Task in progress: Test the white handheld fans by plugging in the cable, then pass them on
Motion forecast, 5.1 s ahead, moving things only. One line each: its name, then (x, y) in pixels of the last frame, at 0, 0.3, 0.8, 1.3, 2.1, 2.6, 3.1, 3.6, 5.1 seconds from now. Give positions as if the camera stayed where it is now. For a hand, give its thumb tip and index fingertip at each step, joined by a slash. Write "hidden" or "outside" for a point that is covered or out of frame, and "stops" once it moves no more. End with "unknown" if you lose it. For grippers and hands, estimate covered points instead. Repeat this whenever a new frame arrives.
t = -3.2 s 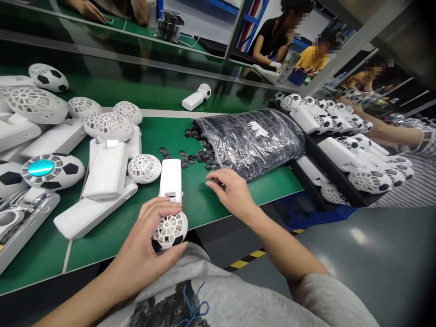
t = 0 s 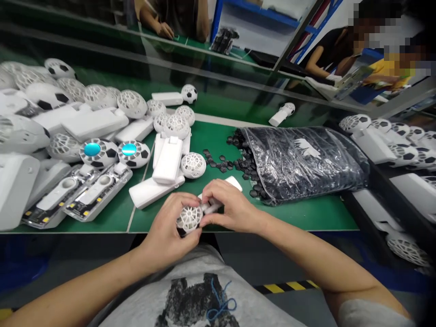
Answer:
white handheld fan with soccer-ball head: (208, 202) (212, 208) (247, 103) (306, 116) stops
white handheld fan with soccer-ball head: (169, 152) (169, 152) (175, 148) (201, 205) (197, 207) (198, 204) (197, 204) (198, 209) (195, 207)
left hand: (194, 226)/(199, 210) (193, 229)/(194, 195) (180, 155)/(165, 127) (187, 226)/(199, 192) (205, 208)/(220, 180) (224, 212)/(226, 176) (225, 208)/(225, 181) (216, 209)/(220, 192) (240, 216)/(227, 194)
right hand: (200, 224)/(203, 202) (231, 210)/(219, 196) (242, 110)/(249, 100) (233, 161)/(230, 162) (248, 211)/(238, 204) (233, 214)/(232, 214) (225, 212)/(235, 201) (231, 164)/(231, 163) (242, 215)/(247, 216)

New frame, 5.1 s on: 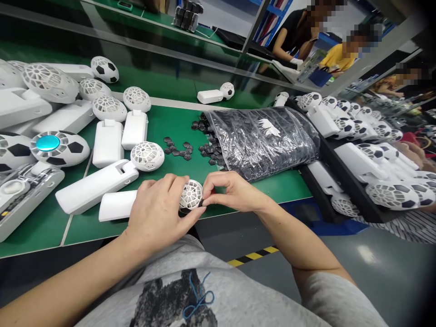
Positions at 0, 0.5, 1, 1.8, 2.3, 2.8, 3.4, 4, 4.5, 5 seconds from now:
white handheld fan with soccer-ball head: (150, 202) (149, 200) (183, 207) (174, 193) (176, 196) (177, 193) (178, 194) (169, 194) (153, 192) (154, 189)
left hand: (200, 204)/(189, 182) (199, 203)/(188, 186) (220, 241)/(221, 206) (183, 235)/(193, 206) (190, 231)/(195, 206) (183, 231)/(194, 208) (187, 231)/(196, 210) (160, 232)/(174, 215) (134, 227)/(154, 207) (140, 223)/(152, 194)
right hand: (202, 203)/(207, 203) (203, 204)/(194, 180) (213, 165)/(211, 168) (204, 216)/(202, 219) (189, 231)/(195, 227) (192, 233)/(198, 221) (189, 235)/(197, 222) (187, 146)/(183, 145) (192, 144)/(188, 143) (200, 151)/(195, 151)

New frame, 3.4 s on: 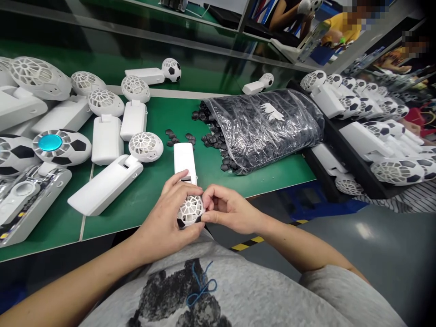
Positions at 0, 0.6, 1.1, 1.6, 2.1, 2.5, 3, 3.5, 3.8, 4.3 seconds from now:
white handheld fan with soccer-ball head: (187, 184) (178, 186) (162, 184) (163, 181) (162, 183) (163, 183) (164, 182) (187, 119) (192, 75) (197, 77)
white handheld fan with soccer-ball head: (114, 179) (114, 179) (114, 179) (114, 179) (114, 179) (114, 179) (114, 179) (114, 179) (119, 170) (133, 186)
left hand: (199, 219)/(205, 199) (172, 222)/(185, 205) (147, 219)/(165, 198) (152, 215)/(160, 187) (161, 209)/(161, 189) (161, 209)/(162, 191) (158, 207)/(160, 190) unknown
right hand: (202, 222)/(207, 210) (189, 137)/(185, 136) (194, 134)/(190, 134) (204, 140)/(198, 141) (163, 205)/(165, 205) (160, 206)/(165, 208) (158, 207)/(165, 199) (199, 137)/(193, 117) (199, 77)/(200, 66) (191, 147)/(189, 149)

